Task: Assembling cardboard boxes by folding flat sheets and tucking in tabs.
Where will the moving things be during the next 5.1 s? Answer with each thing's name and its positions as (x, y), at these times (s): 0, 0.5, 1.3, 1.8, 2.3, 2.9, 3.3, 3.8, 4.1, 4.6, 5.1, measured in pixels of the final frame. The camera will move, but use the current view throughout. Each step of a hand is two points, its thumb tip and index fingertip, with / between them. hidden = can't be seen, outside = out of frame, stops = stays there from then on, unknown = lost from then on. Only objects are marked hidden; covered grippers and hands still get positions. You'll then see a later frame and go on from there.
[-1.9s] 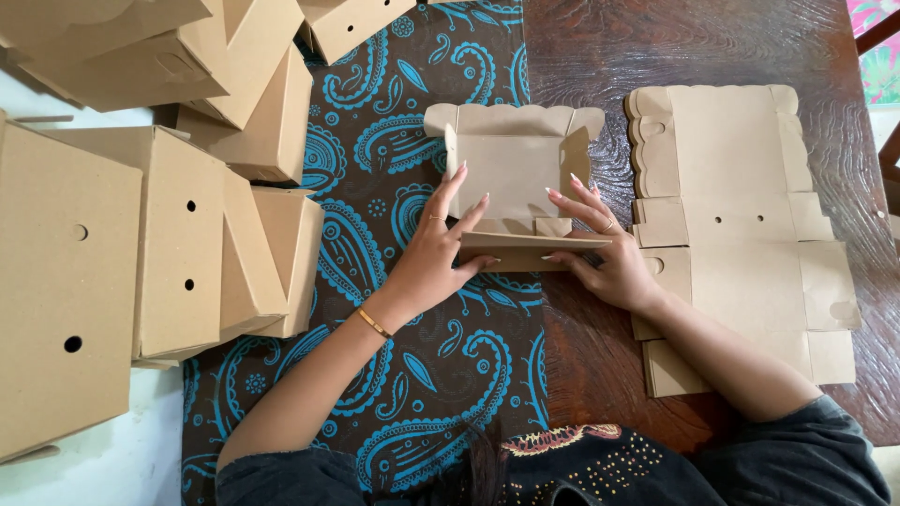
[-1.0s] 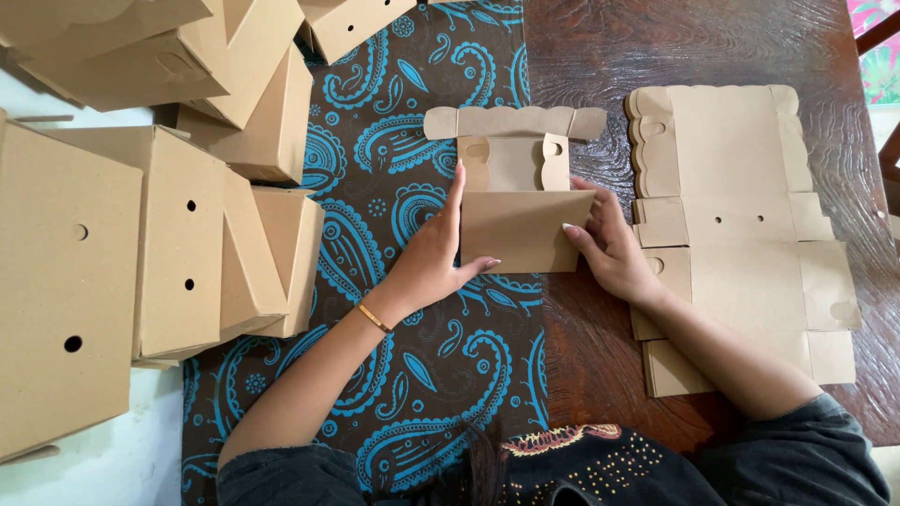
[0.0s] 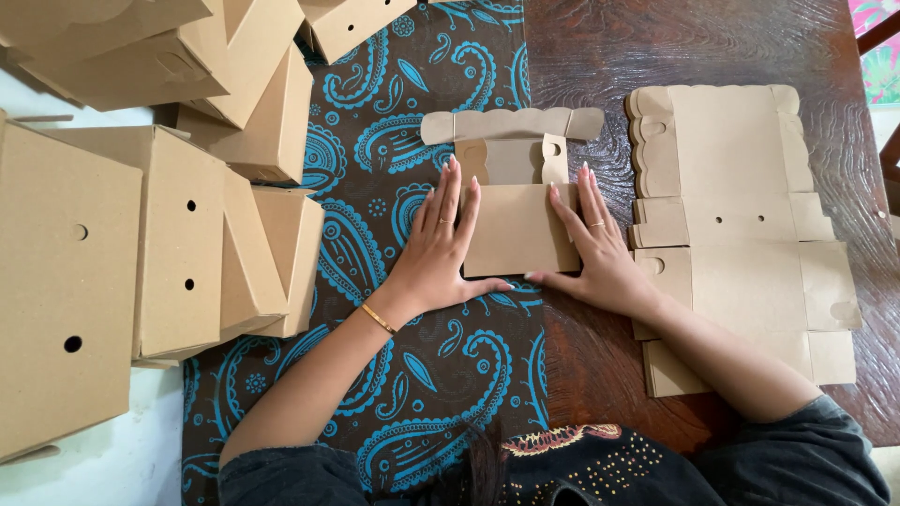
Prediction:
brown cardboard box with scalloped lid: (513, 200) (515, 208) (516, 222) (522, 228) (522, 229) (524, 232) (524, 235) (525, 230) (527, 230) (540, 221) (523, 190)
left hand: (511, 292)/(476, 181) (472, 251)/(474, 209) (496, 276)/(467, 226) (493, 275)/(482, 216) (483, 271)/(486, 203) (469, 257)/(495, 214) (474, 265)/(496, 218) (462, 250)/(496, 211) (454, 247)/(489, 212) (485, 241)/(465, 233) (488, 238)/(452, 200)
right hand: (529, 281)/(548, 190) (555, 259)/(545, 212) (550, 289)/(545, 239) (561, 289)/(551, 242) (547, 290)/(542, 239) (547, 298)/(554, 213) (549, 296)/(548, 199) (540, 291)/(553, 198) (543, 271)/(547, 217) (563, 247)/(563, 240) (547, 251)/(572, 240)

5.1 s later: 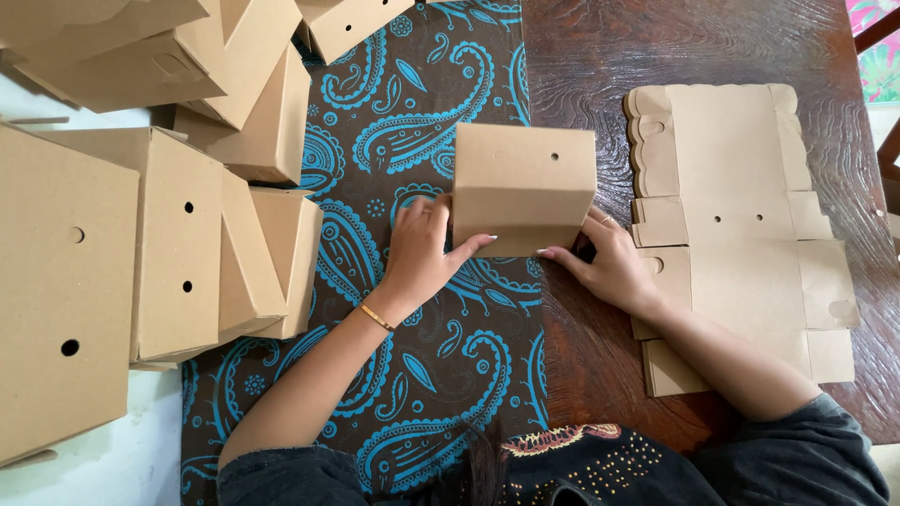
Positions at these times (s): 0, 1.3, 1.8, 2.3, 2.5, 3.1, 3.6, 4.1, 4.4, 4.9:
brown cardboard box with scalloped lid: (522, 190) (507, 195) (510, 201) (520, 236) (529, 244) (514, 228) (516, 232) (511, 224) (513, 215) (497, 194)
left hand: (487, 238)/(451, 200) (453, 246)/(492, 199) (472, 238)/(500, 215) (501, 279)/(504, 257) (500, 281)/(487, 226) (487, 249)/(451, 185) (486, 239)/(443, 171) (507, 279)/(442, 154) (517, 231)/(452, 130) (517, 114)/(493, 73)
right hand: (546, 251)/(571, 240) (561, 248)/(542, 204) (567, 240)/(544, 223) (551, 246)/(541, 224) (559, 243)/(557, 241) (563, 252)/(573, 242) (559, 241)/(573, 204) (546, 260)/(588, 169) (537, 181)/(585, 89) (518, 148)/(518, 76)

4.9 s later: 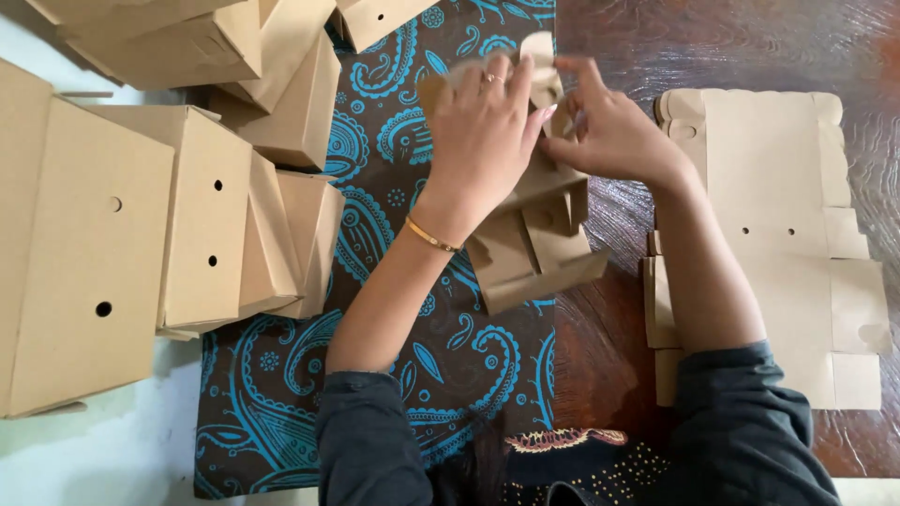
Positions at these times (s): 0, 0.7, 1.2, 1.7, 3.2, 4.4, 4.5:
brown cardboard box with scalloped lid: (520, 190) (539, 243) (523, 210) (521, 207) (491, 220) stops
left hand: (546, 111)/(524, 68) (525, 163)/(519, 137) (532, 100)/(522, 69) (511, 87)/(522, 72) (524, 120)/(522, 113) (529, 119)/(525, 101) (530, 121)/(528, 100)
right hand: (544, 145)/(549, 73) (558, 147)/(548, 131) (557, 100)/(558, 93) (552, 108)/(564, 92) (541, 103)/(552, 115) (549, 90)/(552, 109) (547, 93)/(547, 109)

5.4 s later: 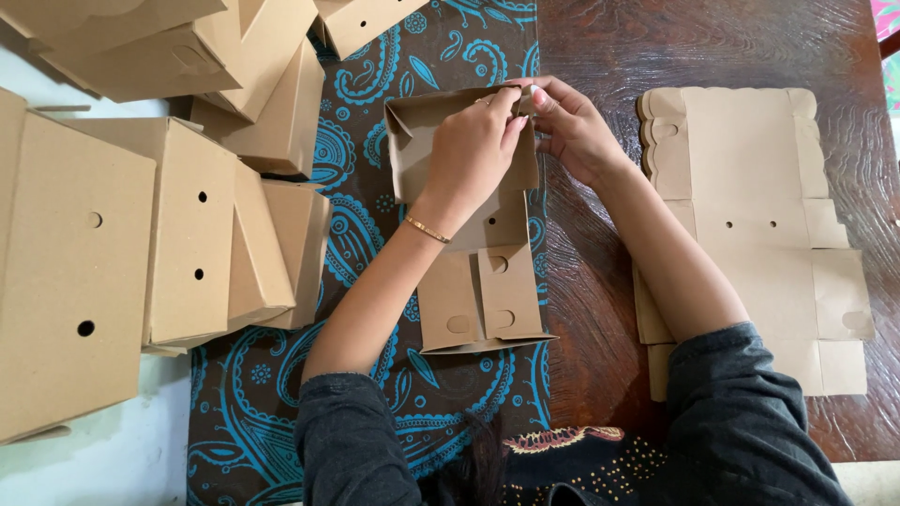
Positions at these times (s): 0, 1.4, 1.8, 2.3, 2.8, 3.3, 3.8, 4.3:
brown cardboard box with scalloped lid: (478, 222) (494, 218) (568, 197) (568, 205) (577, 210) (573, 214) (565, 213) (565, 211)
left hand: (517, 119)/(517, 96) (531, 117)/(534, 94) (513, 92)/(480, 45) (527, 101)/(508, 53) (529, 102)/(522, 67) (529, 91)/(515, 109) (525, 85)/(509, 110) (529, 86)/(519, 107)
right hand: (535, 94)/(516, 88) (556, 76)/(540, 84) (627, 33)/(621, 30) (578, 58)/(576, 69) (564, 69)/(568, 76) (539, 91)/(537, 83) (541, 98)/(524, 81) (541, 91)/(531, 79)

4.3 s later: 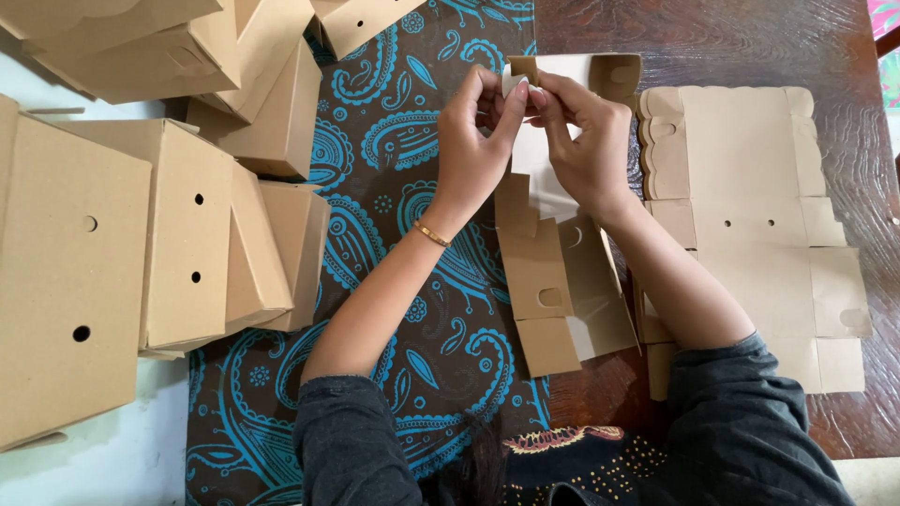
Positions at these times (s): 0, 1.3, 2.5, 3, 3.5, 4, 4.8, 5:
brown cardboard box with scalloped lid: (562, 214) (563, 211) (497, 134) (531, 127) (535, 155) (538, 141) (519, 131) (517, 125)
left hand: (526, 88)/(516, 109) (525, 84)/(523, 88) (352, 36)/(370, 28) (473, 47)/outside (526, 96)/(527, 56) (501, 72)/(511, 33) (491, 65)/(501, 16) (494, 67)/(500, 15)
right hand: (538, 93)/(528, 80) (541, 97)/(539, 65) (544, 154)/(566, 33) (555, 141)/(567, 76) (539, 171)/(540, 69) (563, 174)/(556, 68) (590, 102)/(602, 99) (594, 90)/(612, 105)

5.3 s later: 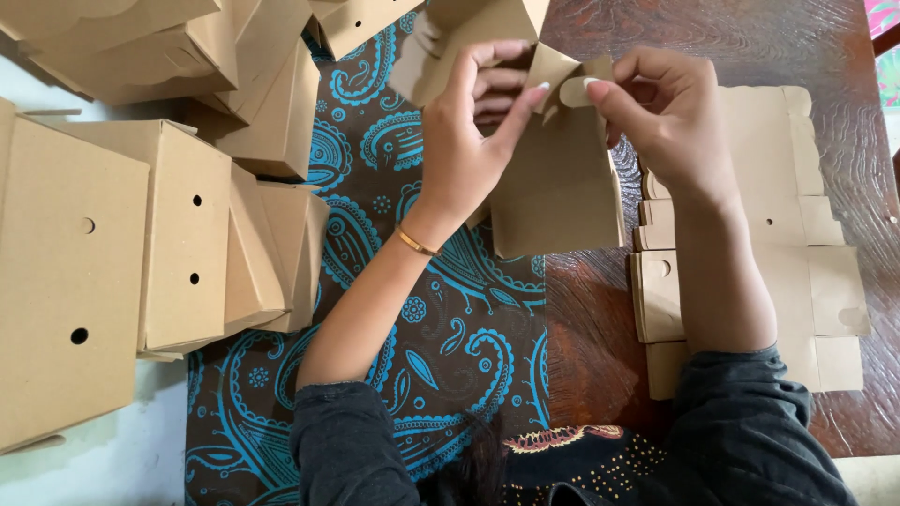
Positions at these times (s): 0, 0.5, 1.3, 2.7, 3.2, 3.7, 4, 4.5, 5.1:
brown cardboard box with scalloped lid: (532, 129) (537, 134) (539, 147) (521, 126) (527, 148) (529, 157) stops
left hand: (543, 91)/(519, 55) (543, 103)/(541, 86) (548, 115)/(553, 95) (558, 121)/(561, 99) (531, 134)/(562, 104) (543, 144)/(554, 127) stops
right hand: (589, 84)/(615, 109) (590, 80)/(618, 108) (575, 92)/(600, 121) (583, 109)/(559, 103) (592, 119)/(558, 110) (592, 135)/(557, 120) (591, 134)/(559, 129) (591, 137)/(558, 123) (583, 138)/(558, 128)

